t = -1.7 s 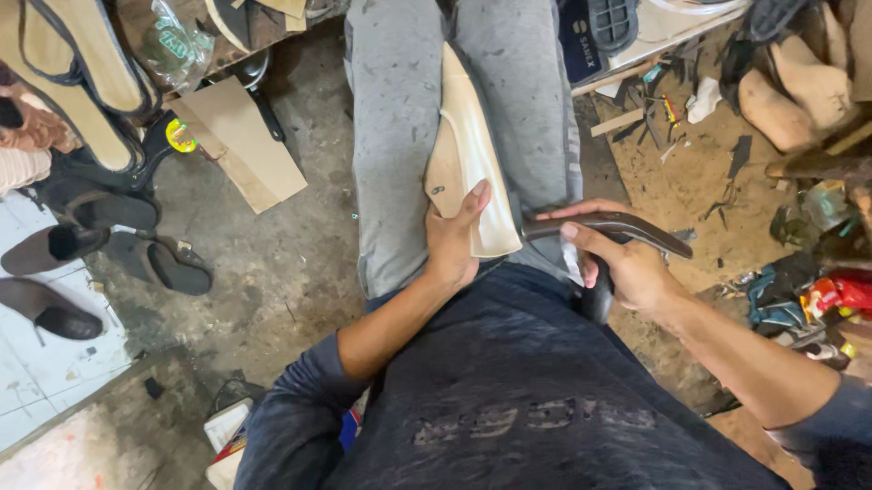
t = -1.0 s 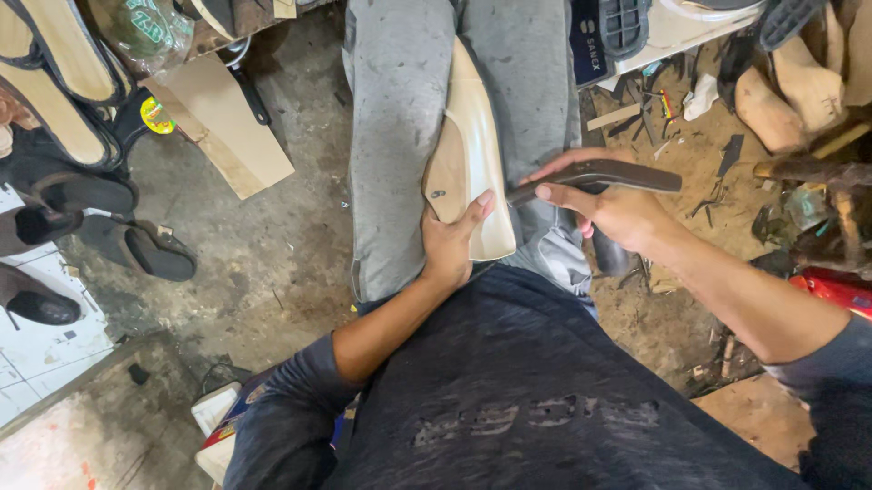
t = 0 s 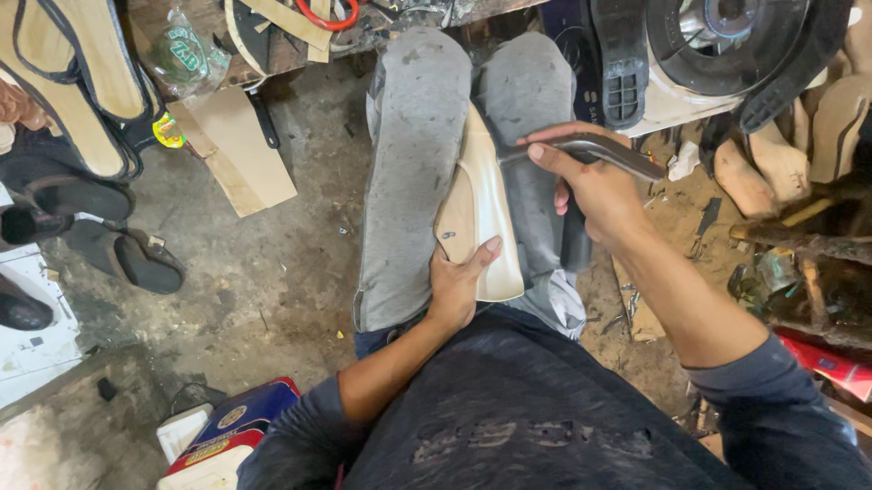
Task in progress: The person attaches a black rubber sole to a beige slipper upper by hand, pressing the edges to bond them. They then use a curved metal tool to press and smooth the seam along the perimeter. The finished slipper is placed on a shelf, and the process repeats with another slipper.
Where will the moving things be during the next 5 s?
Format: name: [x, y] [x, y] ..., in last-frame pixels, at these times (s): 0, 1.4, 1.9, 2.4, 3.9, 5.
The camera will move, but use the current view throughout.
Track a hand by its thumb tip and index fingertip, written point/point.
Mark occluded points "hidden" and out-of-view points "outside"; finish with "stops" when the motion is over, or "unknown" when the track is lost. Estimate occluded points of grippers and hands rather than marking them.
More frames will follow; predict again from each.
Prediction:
beige shoe with black sole on a last: [478, 211] [518, 210] [581, 118] [580, 149] [681, 150] [489, 94]
curved metal hammer with black handle: [583, 166] [531, 303] [531, 303] [531, 303] [531, 303] [568, 114]
left hand: [496, 244]/[477, 215] [425, 277]/[475, 145] [580, 204]/[593, 77] [601, 203]/[636, 105] [685, 177]/[774, 105] [471, 101]/[413, 40]
right hand: [533, 153]/[530, 144] [556, 190]/[538, 152] [546, 118]/[595, 45] [536, 132]/[584, 50] [708, 223]/[726, 121] [530, 188]/[543, 146]

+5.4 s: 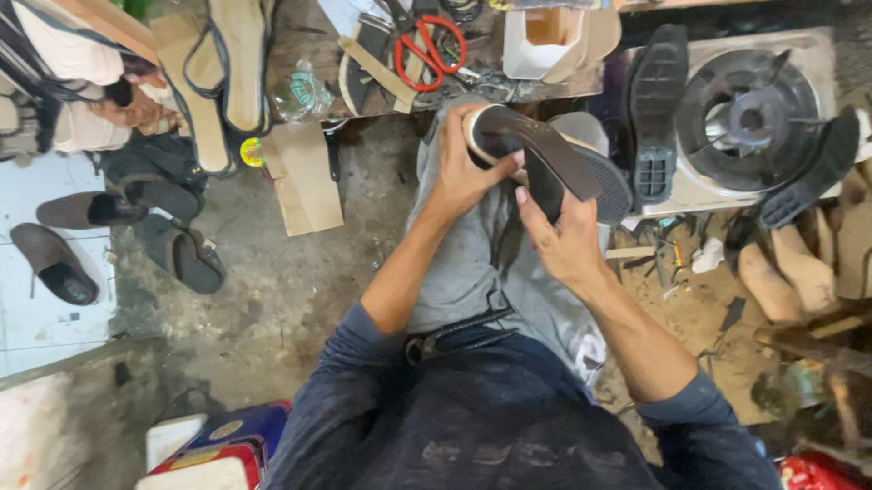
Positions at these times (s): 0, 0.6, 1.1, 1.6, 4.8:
beige shoe with black sole on a last: [545, 161] [537, 154] [529, 174] [537, 191] [518, 197]
curved metal hammer with black handle: [545, 163] [583, 177] [586, 193] [582, 211] [565, 354]
left hand: [523, 160]/[484, 110] [528, 166]/[489, 116] [517, 191]/[490, 132] [502, 204]/[485, 149] unknown
right hand: [518, 192]/[517, 167] [548, 205]/[549, 191] [550, 210]/[553, 219] [547, 234]/[550, 232] [532, 237]/[547, 186]

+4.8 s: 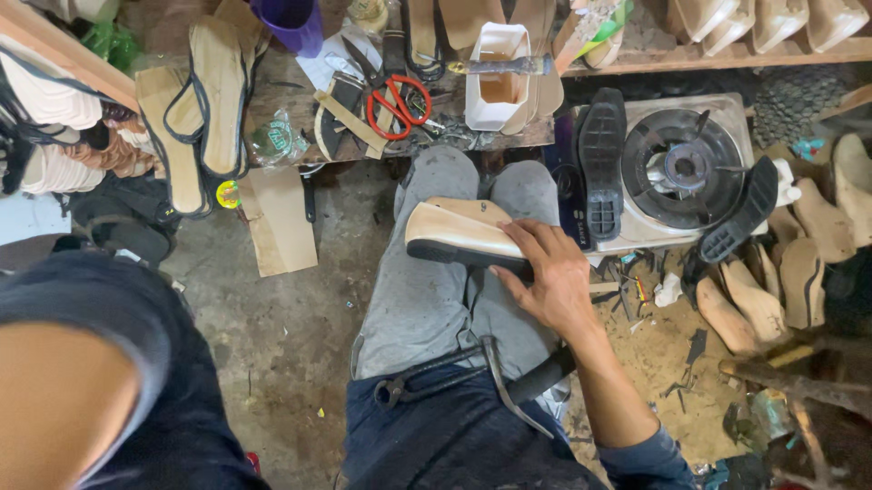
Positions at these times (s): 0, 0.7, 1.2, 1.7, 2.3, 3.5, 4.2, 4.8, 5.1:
beige shoe with black sole on a last: [480, 234] [479, 239] [476, 237] [480, 237] [482, 228] [541, 213] [539, 207] [558, 201] [558, 194]
right hand: [494, 272]/[505, 224] [493, 274]/[506, 227] [493, 273]/[506, 225] [493, 272]/[505, 224] [498, 272]/[518, 221] [520, 270]/[564, 191] [515, 252]/[568, 183] [545, 261]/[603, 166] [592, 257]/[625, 184]

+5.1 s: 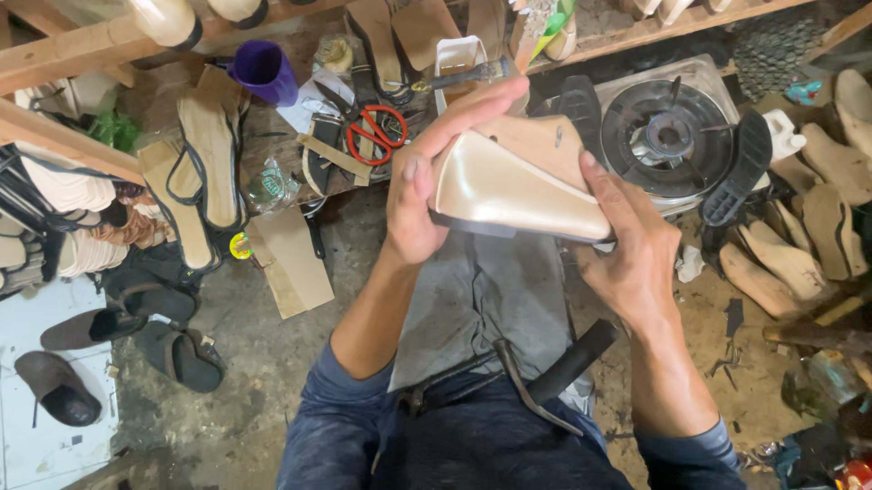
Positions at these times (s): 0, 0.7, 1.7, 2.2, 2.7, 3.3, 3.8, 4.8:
beige shoe with black sole on a last: [522, 181] [502, 165] [473, 172] [484, 184] [515, 165] [499, 156] [514, 157] [457, 229]
left hand: [412, 166]/[497, 114] [374, 134]/[465, 83] [502, 228]/[453, 107] [506, 226]/[487, 132] [472, 225]/[414, 144] [397, 209]/[367, 160] [441, 207]/[387, 147] [383, 148]/[407, 131]
right hand: [580, 238]/[591, 160] [572, 231]/[585, 152] [504, 263]/[525, 156] [499, 248]/[519, 166] [555, 183]/[586, 124] [643, 169]/[607, 129] [641, 164]/[610, 126] [494, 316]/[522, 252]

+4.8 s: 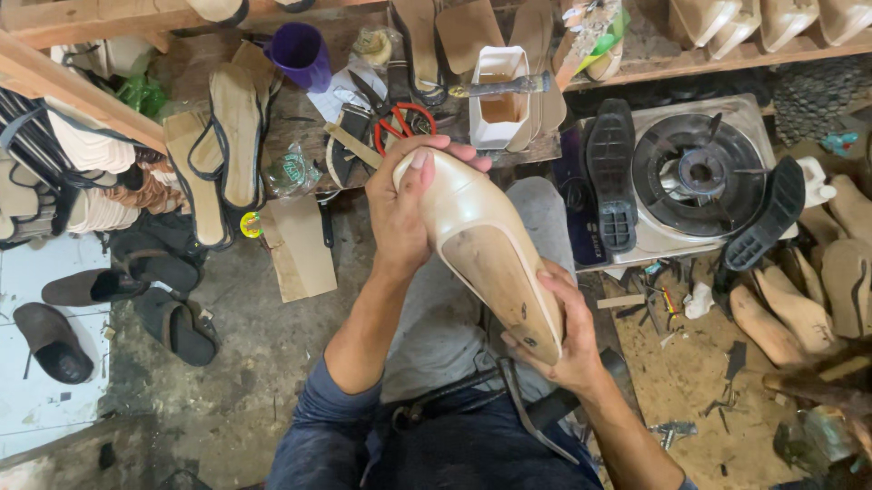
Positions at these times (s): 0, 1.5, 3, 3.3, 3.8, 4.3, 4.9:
beige shoe with black sole on a last: [484, 248] [553, 158] [648, 22] [645, 32] stops
beige shoe upper on a last, without sole: [698, 20] [698, 20] [698, 20] [698, 20] outside [679, 174] [514, 153]
left hand: [420, 155]/[444, 140] [517, 253]/[507, 178] [450, 272]/[443, 237] [448, 275]/[442, 240] [450, 272]/[443, 236] [514, 261]/[517, 230] [518, 169]/[497, 126]
right hand: [505, 336]/[544, 276] [534, 252]/[567, 206] [621, 45]/[660, 13] [698, 30]/outside [723, 2]/outside [662, 247]/[711, 236] [559, 293]/[584, 221]

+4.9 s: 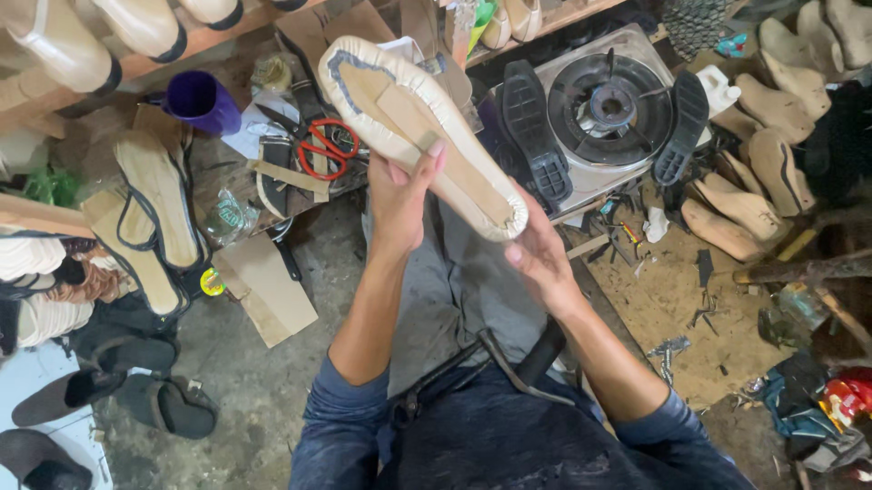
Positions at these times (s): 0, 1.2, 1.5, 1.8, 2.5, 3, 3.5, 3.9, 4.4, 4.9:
beige shoe upper on a last, without sole: [425, 136] [529, 214] [647, 39] [621, 13] [471, 216] [381, 236] [378, 238] [388, 218] [367, 221] [363, 213]
black rubber sole: [683, 127] [683, 127] [683, 127] [683, 127] [683, 127] [683, 127] [717, 79] [669, 14] [659, 14] [703, 9]
left hand: [436, 150]/[406, 116] [498, 234]/[493, 166] [435, 249]/[432, 216] [430, 250]/[432, 229] [452, 198]/[439, 141] [395, 240]/[353, 194] [391, 243]/[355, 204] [384, 203]/[370, 167] [353, 192]/[354, 149] [350, 171]/[345, 133]
right hand: [504, 253]/[509, 180] [545, 260]/[532, 223] [651, 81]/[669, 61] [650, 40]/[665, 1] [512, 247]/[487, 208] [675, 109]/[710, 90] [714, 90]/[728, 72] [649, 49]/[685, 21] [659, 54]/[685, 14] [678, 58]/[722, 19]

